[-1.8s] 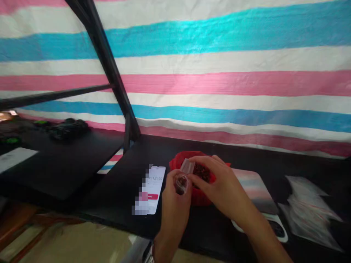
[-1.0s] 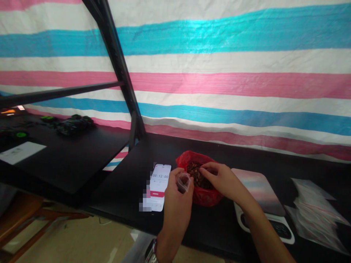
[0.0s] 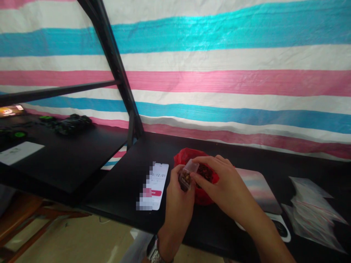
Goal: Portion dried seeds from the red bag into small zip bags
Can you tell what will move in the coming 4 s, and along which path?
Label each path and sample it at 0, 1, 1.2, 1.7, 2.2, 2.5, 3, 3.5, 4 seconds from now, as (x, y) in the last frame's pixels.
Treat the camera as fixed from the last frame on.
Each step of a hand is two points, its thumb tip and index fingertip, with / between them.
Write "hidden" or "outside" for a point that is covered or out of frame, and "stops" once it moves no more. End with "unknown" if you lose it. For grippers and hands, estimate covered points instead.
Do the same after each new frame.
small clear plastic scoop cup: (191, 168) (207, 170) (208, 172) (202, 176) (200, 176) (197, 176) (211, 172) hidden hidden
small clear zip bag: (185, 180) (179, 191) (195, 206) (193, 196) (195, 186) (194, 187) (191, 191) (203, 197) (209, 182)
left hand: (191, 176)/(185, 166) (187, 181)/(181, 174) (203, 196)/(194, 182) (203, 188)/(194, 177) (206, 181)/(191, 167) (204, 181)/(191, 168) (201, 181)/(188, 167) (220, 199)/(196, 166) (199, 174)/(208, 170)
right hand: (194, 172)/(189, 165) (206, 167)/(205, 164) (206, 173)/(204, 170) (206, 171)/(202, 171) (204, 179)/(198, 173) (201, 181)/(195, 175) (208, 169)/(205, 166) (213, 184)/(209, 186) (220, 176)/(215, 177)

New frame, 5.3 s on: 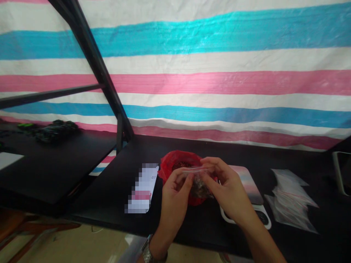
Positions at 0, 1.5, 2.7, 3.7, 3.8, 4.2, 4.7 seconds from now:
small clear zip bag: (197, 182) (241, 176) (238, 179) (238, 177) (239, 159) (231, 153) (231, 153)
left hand: (195, 173)/(191, 170) (180, 172)/(191, 168) (190, 185)/(193, 177) (191, 183)/(196, 178) (189, 183)/(195, 178) (185, 181)/(191, 178) (190, 185)/(198, 182)
right hand: (200, 172)/(199, 163) (243, 162)/(245, 157) (258, 161)/(252, 165) (249, 162)/(247, 168) (253, 151)/(248, 157) (263, 152)/(259, 154) (291, 168)/(288, 169)

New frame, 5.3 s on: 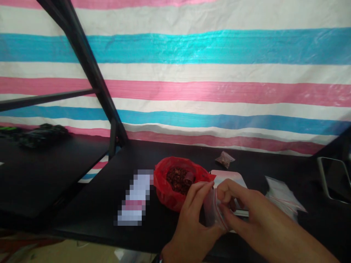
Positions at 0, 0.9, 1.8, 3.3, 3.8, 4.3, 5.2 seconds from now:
small clear plastic scoop cup: (189, 178) (189, 177) (181, 181) (178, 168) (183, 183) (183, 185) (181, 177)
small clear zip bag: (214, 208) (169, 199) (164, 196) (173, 187) (170, 200) (163, 195) (179, 191)
left hand: (225, 217)/(216, 186) (175, 191)/(175, 191) (168, 177)/(169, 182) (180, 181)/(172, 175) (178, 186)/(175, 185) (166, 181)/(163, 181) (184, 186)/(175, 175)
right hand: (224, 207)/(221, 207) (190, 179)/(188, 178) (179, 177)/(179, 179) (180, 172)/(179, 167) (181, 182)/(180, 183) (182, 178)/(181, 182) (186, 181)/(181, 175)

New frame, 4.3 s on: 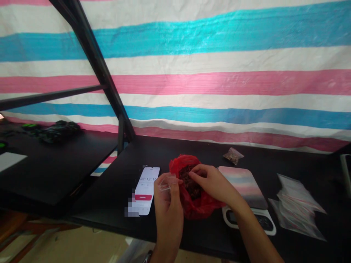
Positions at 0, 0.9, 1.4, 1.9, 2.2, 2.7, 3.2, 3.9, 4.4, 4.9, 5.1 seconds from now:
small clear plastic scoop cup: (190, 180) (189, 172) (197, 180) (194, 187) (197, 179) (195, 180) (199, 167) (187, 177) (194, 179) (195, 177) (196, 175)
small clear zip bag: (171, 189) (186, 185) (173, 202) (190, 212) (198, 205) (193, 195) (190, 201) (185, 202) (191, 193) (190, 192) (190, 190)
left hand: (173, 175)/(170, 175) (191, 181)/(182, 170) (184, 191)/(175, 188) (197, 200)/(190, 195) (207, 196)/(198, 190) (204, 186)/(195, 181) (199, 191)/(191, 189) (193, 190)/(187, 189) (199, 185)/(191, 180) (196, 186)/(188, 176) (197, 184)/(189, 177)
right hand: (189, 173)/(188, 177) (194, 176)/(189, 170) (195, 179)/(194, 177) (191, 187)/(191, 190) (198, 174)/(197, 177) (201, 185)/(196, 176) (200, 169)/(198, 165) (188, 172)/(187, 173) (198, 176)/(195, 169) (197, 180)/(193, 172) (198, 176)/(196, 169)

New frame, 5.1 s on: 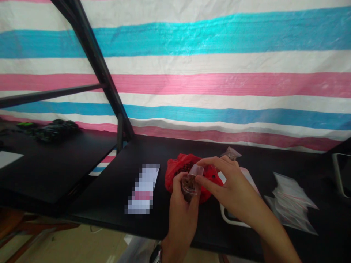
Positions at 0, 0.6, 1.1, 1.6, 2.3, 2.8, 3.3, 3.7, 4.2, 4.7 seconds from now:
small clear plastic scoop cup: (196, 172) (191, 169) (191, 166) stops
small clear zip bag: (189, 188) (185, 185) (187, 186) (191, 184) (191, 185) (190, 185) (193, 175) (203, 178) (213, 162) (229, 161)
left hand: (196, 181)/(188, 175) (194, 180)/(183, 171) (197, 186)/(183, 168) (187, 174)/(174, 162) (183, 177)/(174, 164) (183, 179)/(178, 165) (184, 176)/(182, 166) (196, 178)/(192, 174) (197, 184)/(198, 179) (200, 182)/(208, 179)
right hand: (197, 174)/(195, 167) (195, 167)/(191, 167) (195, 184)/(193, 187) (194, 170)/(191, 175) (192, 172)/(191, 179) (195, 172)/(196, 182) (202, 168)/(201, 171) (213, 174)/(212, 177) (223, 158)/(223, 159) (238, 154)/(239, 155)

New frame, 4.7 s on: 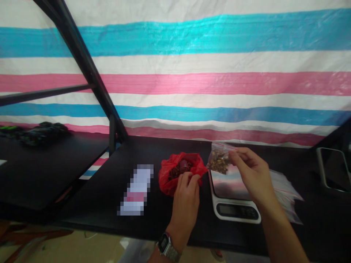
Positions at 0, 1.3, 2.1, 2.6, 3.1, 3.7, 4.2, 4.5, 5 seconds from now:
small clear zip bag: (220, 159) (229, 180) (230, 179) (230, 180) (197, 182) (189, 181) (197, 176) (228, 171) (229, 176)
right hand: (228, 151)/(229, 152) (245, 161)/(240, 162) (236, 162)/(231, 163) (232, 160)/(229, 165) (198, 159)/(193, 166) (186, 163)/(181, 162) (204, 164)/(202, 159) (233, 157)/(231, 153) (252, 159)/(245, 158)

